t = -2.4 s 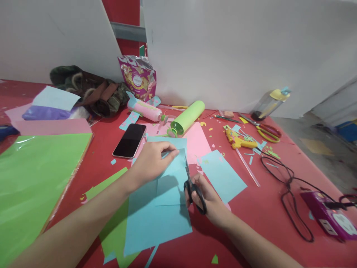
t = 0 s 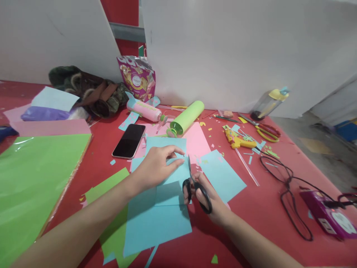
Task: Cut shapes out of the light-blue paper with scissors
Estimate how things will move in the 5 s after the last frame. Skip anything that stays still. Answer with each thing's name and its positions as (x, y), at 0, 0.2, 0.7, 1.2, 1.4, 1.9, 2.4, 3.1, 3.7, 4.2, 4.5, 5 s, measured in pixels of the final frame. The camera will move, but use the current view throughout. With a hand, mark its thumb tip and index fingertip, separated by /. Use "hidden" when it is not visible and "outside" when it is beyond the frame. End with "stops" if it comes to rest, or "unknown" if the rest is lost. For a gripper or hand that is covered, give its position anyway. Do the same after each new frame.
black-handled scissors: (192, 182) (192, 182) (193, 182) (196, 175) (204, 171) (211, 167) (197, 173) (192, 178) (204, 170) (225, 161) stops
light-blue paper sheet with cut-outs: (170, 184) (170, 184) (170, 184) (170, 184) (170, 184) (170, 184) (170, 184) (167, 164) hidden (179, 131) (181, 129) (183, 131)
light-blue paper strip with rounded end: (175, 173) (175, 173) (176, 172) (175, 171) (176, 176) (184, 174) (178, 182) (174, 187) (179, 174) (200, 151) stops
left hand: (184, 160)/(184, 156) (183, 159)/(184, 156) (184, 159)/(183, 153) (183, 158)/(182, 153) (186, 166)/(185, 158) (177, 167)/(179, 161) (155, 153)/(158, 138) (158, 146)/(162, 139) (142, 124)/(149, 124) (147, 127)/(149, 126) (147, 128)/(150, 127) (154, 126)/(154, 126)
right hand: (198, 189)/(195, 187) (197, 188)/(195, 187) (195, 187)/(195, 187) (198, 182)/(201, 180) (199, 182)/(205, 175) (200, 178)/(214, 169) (197, 185)/(201, 177) (193, 188)/(196, 181) (198, 178)/(207, 173) (215, 162)/(229, 163) stops

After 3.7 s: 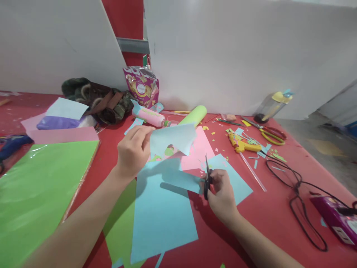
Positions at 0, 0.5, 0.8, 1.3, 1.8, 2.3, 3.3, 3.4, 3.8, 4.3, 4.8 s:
black-handled scissors: (208, 176) (229, 166) (229, 167) (230, 165) (232, 163) (223, 166) (206, 173) (207, 172) (210, 170) (209, 170) (207, 173)
light-blue paper sheet with cut-outs: (174, 141) (183, 140) (184, 138) (185, 140) (189, 153) (175, 151) (178, 147) (178, 147) (183, 146) stops
light-blue paper strip with rounded end: (183, 179) (204, 156) (204, 156) (203, 158) (205, 156) (197, 160) (181, 173) (181, 173) (184, 175) (186, 173) (188, 174)
left hand: (147, 132)/(154, 131) (152, 134)/(154, 133) (152, 135)/(155, 134) (158, 133)/(159, 133) (178, 157)/(183, 146) (196, 173)/(191, 170) (176, 164)/(169, 162) (176, 163)/(169, 162) (180, 164)/(173, 164) (180, 162)/(176, 162) (180, 163)/(175, 159)
right hand: (202, 184)/(211, 179) (219, 167)/(233, 168) (219, 167)/(233, 169) (219, 166)/(232, 168) (220, 165)/(233, 167) (212, 169)/(226, 170) (198, 178)/(211, 174) (199, 178)/(211, 174) (201, 177)/(213, 174) (199, 178)/(213, 175) (196, 182)/(210, 173)

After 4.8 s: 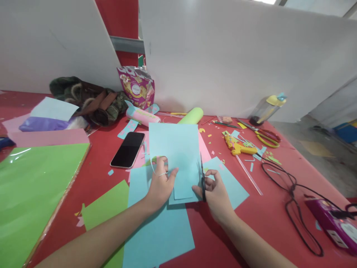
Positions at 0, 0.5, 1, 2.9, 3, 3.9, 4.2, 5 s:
black-handled scissors: (203, 177) (203, 178) (210, 177) (204, 180) (205, 179) (210, 177) (202, 179) (193, 185)
light-blue paper sheet with cut-outs: (177, 147) (179, 147) (184, 145) (176, 149) (177, 148) (176, 142) (153, 127) (178, 142)
light-blue paper strip with rounded end: (183, 179) (182, 180) (190, 174) (186, 181) (186, 181) (187, 172) (166, 154) (171, 158)
left hand: (175, 167)/(170, 163) (177, 170)/(170, 162) (161, 156)/(156, 149) (181, 169)/(174, 173) unknown
right hand: (192, 187)/(206, 177) (191, 188)/(207, 175) (198, 181)/(211, 174) (193, 186)/(205, 175) (194, 185)/(207, 175) (200, 178)/(211, 173) (200, 180)/(201, 177) (193, 191)/(191, 188)

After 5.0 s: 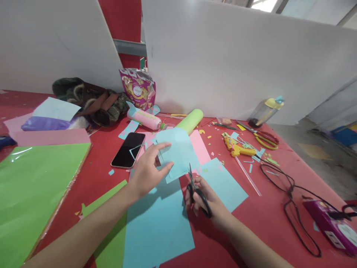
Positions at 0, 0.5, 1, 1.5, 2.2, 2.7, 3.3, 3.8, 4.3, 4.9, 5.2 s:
light-blue paper sheet with cut-outs: (178, 143) (176, 141) (165, 129) (166, 131) (174, 135) (174, 135) (173, 135) (170, 134) (176, 139) (179, 142) (179, 141)
light-blue paper strip with rounded end: (172, 159) (172, 158) (172, 156) (171, 156) (174, 163) (176, 164) (177, 164) (171, 160) (176, 168) (181, 172) (182, 171)
left hand: (170, 160)/(169, 145) (171, 161)/(170, 144) (170, 160)/(165, 135) (169, 161)/(166, 136) (173, 167)/(175, 143) (174, 169)/(175, 144) (175, 169)/(174, 143) (171, 164)/(171, 140) (175, 173)/(177, 147) (180, 178)/(181, 151) (181, 176)/(181, 151)
right hand: (194, 191)/(191, 188) (192, 195)/(192, 190) (187, 196)/(193, 190) (192, 195)/(190, 191) (194, 193)/(189, 193) (194, 193)/(190, 194) (191, 192)/(193, 190) (197, 194)/(192, 192) (197, 192)/(193, 192) (198, 189)/(193, 187) (195, 189)/(195, 188)

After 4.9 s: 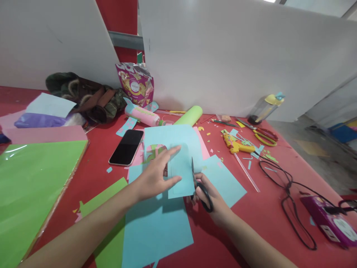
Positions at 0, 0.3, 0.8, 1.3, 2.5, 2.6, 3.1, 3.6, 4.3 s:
light-blue paper sheet with cut-outs: (177, 138) (178, 138) (178, 138) (182, 145) (185, 148) (185, 148) (186, 145) (182, 147) (180, 152)
light-blue paper strip with rounded end: (180, 169) (180, 168) (180, 168) (185, 175) (187, 181) (187, 181) (179, 180) (168, 185) (158, 193)
left hand: (179, 175)/(180, 148) (180, 173)/(180, 148) (180, 174)/(180, 148) (184, 181)/(183, 154) (186, 189)/(188, 159) (186, 189)/(188, 159) (178, 187)/(184, 155) (167, 190)/(179, 158) (155, 195)/(175, 166)
right hand: (197, 186)/(192, 184) (194, 186)/(193, 184) (192, 185)/(195, 182) (198, 182)/(196, 180) (201, 181)/(197, 179) (200, 180)/(198, 179) (199, 183)/(198, 180) (197, 188)/(194, 185) (196, 197)/(191, 190)

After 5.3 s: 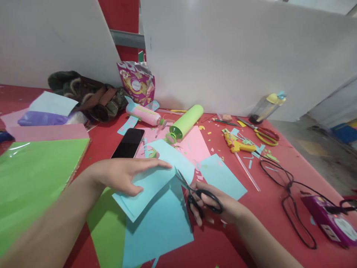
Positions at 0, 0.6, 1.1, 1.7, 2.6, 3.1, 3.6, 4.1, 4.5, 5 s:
black-handled scissors: (191, 191) (191, 194) (194, 190) (194, 191) (194, 191) (193, 195) (194, 198) (192, 200) (193, 189) (202, 175)
light-blue paper sheet with cut-outs: (175, 159) (176, 158) (177, 154) (177, 158) (184, 159) (183, 162) (184, 166) (180, 169) (187, 165) (187, 174)
light-blue paper strip with rounded end: (151, 188) (152, 192) (151, 190) (152, 194) (156, 205) (153, 202) (152, 207) (151, 209) (151, 203) (169, 194)
left hand: (139, 187)/(169, 167) (139, 191)/(173, 173) (137, 192)/(171, 171) (138, 196)/(173, 174) (145, 205)/(182, 186) (144, 206)/(176, 185) (139, 207)/(177, 196) (139, 210)/(177, 201) (142, 205)/(176, 193) (162, 191)/(180, 187)
right hand: (203, 195)/(196, 199) (205, 199)/(196, 201) (207, 192)/(196, 199) (208, 197)/(201, 200) (204, 202)/(196, 196) (201, 209)/(196, 198) (201, 209)/(195, 199) (198, 210)/(193, 200) (197, 198)/(193, 190) (200, 184)/(200, 173)

